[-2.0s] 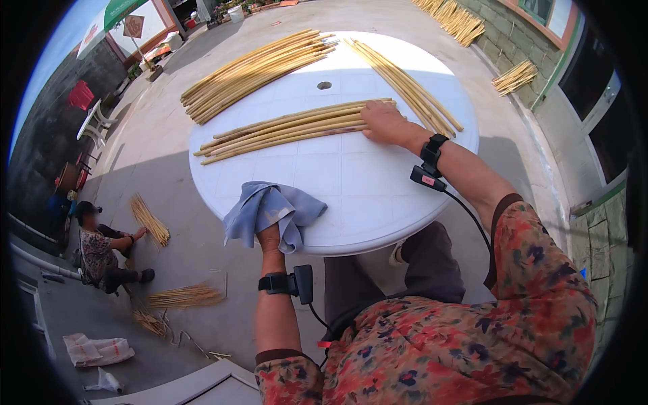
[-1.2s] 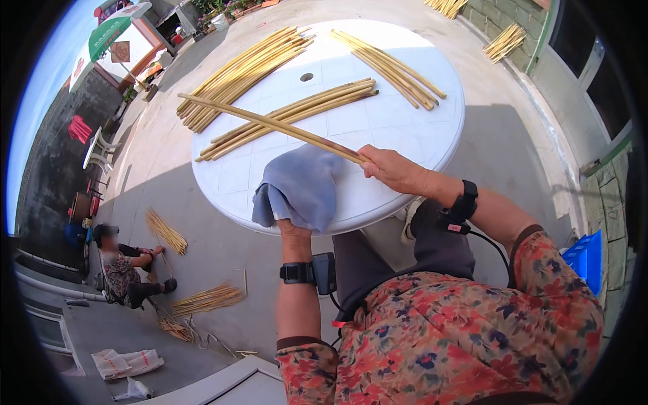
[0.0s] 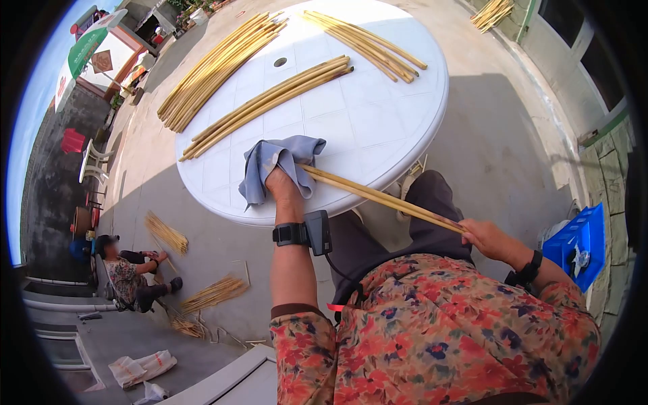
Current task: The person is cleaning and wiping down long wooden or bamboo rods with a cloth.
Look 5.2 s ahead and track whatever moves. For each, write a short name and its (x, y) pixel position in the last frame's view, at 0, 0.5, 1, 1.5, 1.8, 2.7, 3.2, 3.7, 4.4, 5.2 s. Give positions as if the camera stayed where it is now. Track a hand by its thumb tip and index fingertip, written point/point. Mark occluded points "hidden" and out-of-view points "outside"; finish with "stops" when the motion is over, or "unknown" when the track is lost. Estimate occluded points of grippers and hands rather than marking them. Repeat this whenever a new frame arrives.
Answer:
blue-grey cloth: (279, 162) (277, 164) (293, 173) (293, 173) (290, 177) (282, 160) (293, 166) (293, 170) (292, 170) (271, 164)
pair of bamboo rods: (380, 197) (418, 151) (302, 139) (288, 151) (282, 155) (413, 172) (354, 113) (288, 131) (283, 146) (403, 200)
left hand: (267, 147)/(274, 146) (254, 163)/(268, 150) (306, 178)/(293, 161) (282, 165)/(291, 154) (278, 163)/(303, 151) (262, 151)/(279, 138) (311, 157)/(297, 144) (309, 165)/(298, 148) (275, 161)/(296, 146) (263, 151)/(274, 141)
right hand: (466, 233)/(459, 227) (484, 220)/(479, 215) (387, 181)/(374, 172) (348, 188)/(346, 178) (343, 195)/(338, 184) (485, 238)/(481, 226) (426, 176)/(419, 154) (369, 164)/(351, 145) (350, 206)/(336, 182) (486, 255)/(480, 244)

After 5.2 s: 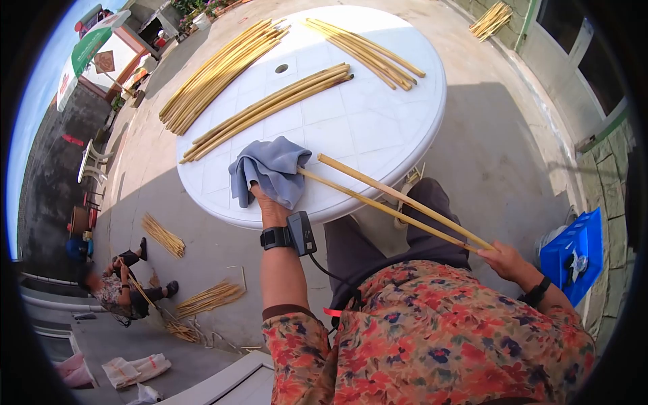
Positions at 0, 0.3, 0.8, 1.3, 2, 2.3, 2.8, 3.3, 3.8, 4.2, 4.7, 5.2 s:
blue-grey cloth: (269, 168) (269, 166) (285, 172) (288, 169) (270, 179) (276, 176) (322, 151) (295, 154) (346, 214) (307, 240) (244, 219) (298, 170)
pair of bamboo rods: (400, 206) (427, 154) (307, 137) (277, 133) (356, 183) (397, 176) (322, 154) (320, 96) (399, 181) (429, 184) (394, 47) (291, 125)
left hand: (261, 155)/(272, 146) (280, 168)/(269, 155) (296, 175)/(284, 157) (277, 156)/(286, 148) (258, 169)/(275, 158) (257, 165)/(275, 152) (293, 143)/(307, 129) (321, 154)/(318, 135) (357, 218)/(361, 203) (322, 260)/(325, 241) (222, 206)/(227, 188) (278, 163)/(287, 148)
right hand: (484, 262)/(477, 251) (495, 239)/(488, 229) (406, 186)/(394, 165) (349, 176)/(327, 162) (449, 220)/(431, 206) (480, 241)/(474, 227) (404, 199)/(396, 215) (429, 159)/(416, 148) (435, 144)/(419, 136) (499, 125)/(488, 117) (488, 125)/(481, 114) (365, 173)/(356, 170)

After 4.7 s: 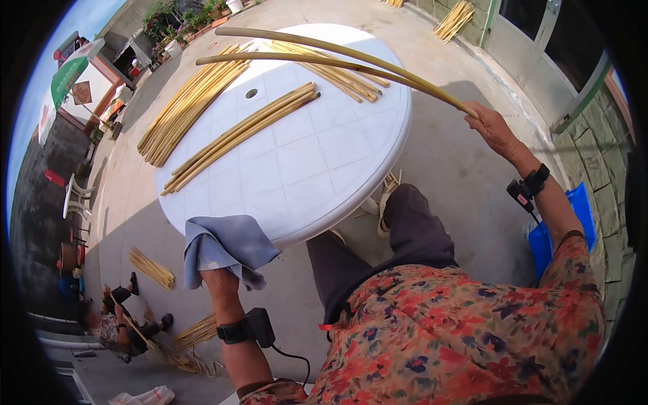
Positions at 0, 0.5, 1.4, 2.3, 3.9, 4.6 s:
blue-grey cloth: (228, 246) (275, 193) (260, 186) (258, 190) (273, 178) (267, 191)
pair of bamboo rods: (356, 61) (263, 150) (301, 182) (356, 196) (258, 150) (249, 175)
left hand: (205, 235)/(209, 217) (254, 189)/(262, 173) (247, 170)/(255, 170) (236, 183)/(258, 166) (273, 170)/(266, 159) (257, 177)/(266, 167)
right hand: (456, 124)/(448, 114) (340, 188)/(331, 186) (392, 227)/(387, 215) (451, 226)/(445, 216) (341, 185)/(336, 170) (323, 200)/(320, 190)

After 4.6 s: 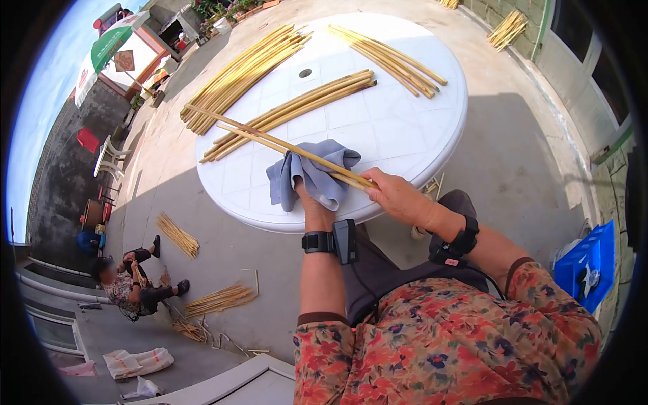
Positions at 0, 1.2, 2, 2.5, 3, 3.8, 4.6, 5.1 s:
blue-grey cloth: (312, 172) (301, 177) (322, 164) (308, 172) (311, 171) (317, 161) stops
pair of bamboo rods: (296, 153) (428, 185) (300, 138) (299, 162) (388, 186) (346, 129) (321, 154) (318, 154)
left hand: (304, 156)/(314, 148) (332, 172)/(312, 161) (310, 160)/(309, 148) (296, 162)/(307, 154) (292, 161)/(302, 152) (298, 156)/(311, 144) (302, 146)/(310, 143) (295, 151)/(309, 144)
right hand: (368, 189)/(365, 179) (493, 247)/(494, 241) (369, 172)/(368, 171) (383, 196)/(387, 189) (469, 237)/(470, 227) (385, 170)/(379, 166) (358, 181)/(360, 180) (361, 183)/(363, 178)

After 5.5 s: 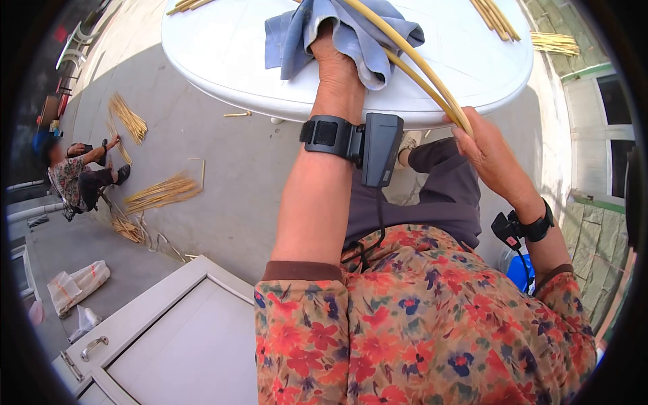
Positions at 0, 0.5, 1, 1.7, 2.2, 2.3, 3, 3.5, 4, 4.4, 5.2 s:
blue-grey cloth: (342, 32) (344, 32) (347, 25) (428, 36) (424, 37) (419, 38) (379, 24) (378, 23) (378, 27) (376, 28) (368, 26)
pair of bamboo rods: (395, 47) (445, 84) (496, 126) (493, 66) (483, 67) (483, 68) (254, 231) (262, 306) (313, 377) (282, 386) outside
left hand: (331, 6)/(364, 0) (344, 6)/(359, 8) (379, 12)/(373, 10) (409, 52)/(411, 35) (412, 55)/(408, 35) (434, 50)/(421, 30) (402, 17)/(397, 12) (398, 14)/(393, 7) (399, 15)/(392, 5) (400, 15)/(391, 3) (385, 12)/(379, 4)
right hand: (458, 129)/(451, 119) (501, 202)/(497, 194) (533, 222)/(531, 220) (511, 181)/(505, 181) (500, 176)/(496, 176) (497, 176)/(492, 175) (415, 217)/(390, 159) (394, 249)/(373, 203) (403, 294)/(366, 282) (404, 303)/(362, 290) (396, 316)/(401, 298)

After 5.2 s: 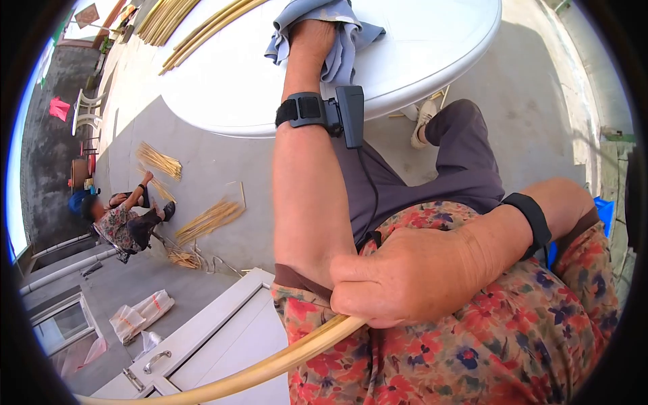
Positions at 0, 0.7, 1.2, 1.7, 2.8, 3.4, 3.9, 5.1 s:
blue-grey cloth: (322, 28) (328, 39) (332, 42) (329, 28) (317, 61) (334, 50) (332, 31) (324, 43)
pair of bamboo rods: (248, 378) (347, 399) outside (246, 349) outside outside outside outside
left hand: (330, 9)/(324, 3) (326, 14)/(324, 3) (322, 14)/(321, 5) (355, 10)/(350, 4) (319, 41)/(305, 29) (301, 22)/(308, 17) outside (306, 11)/(318, 5)
right hand: (366, 307)/(362, 289) (372, 365)/(361, 354) (376, 383)/(377, 372) (370, 282)/(356, 274) (356, 23)/(364, 25) (368, 26)/(366, 24) (367, 20)/(370, 8) (362, 26)/(365, 17)

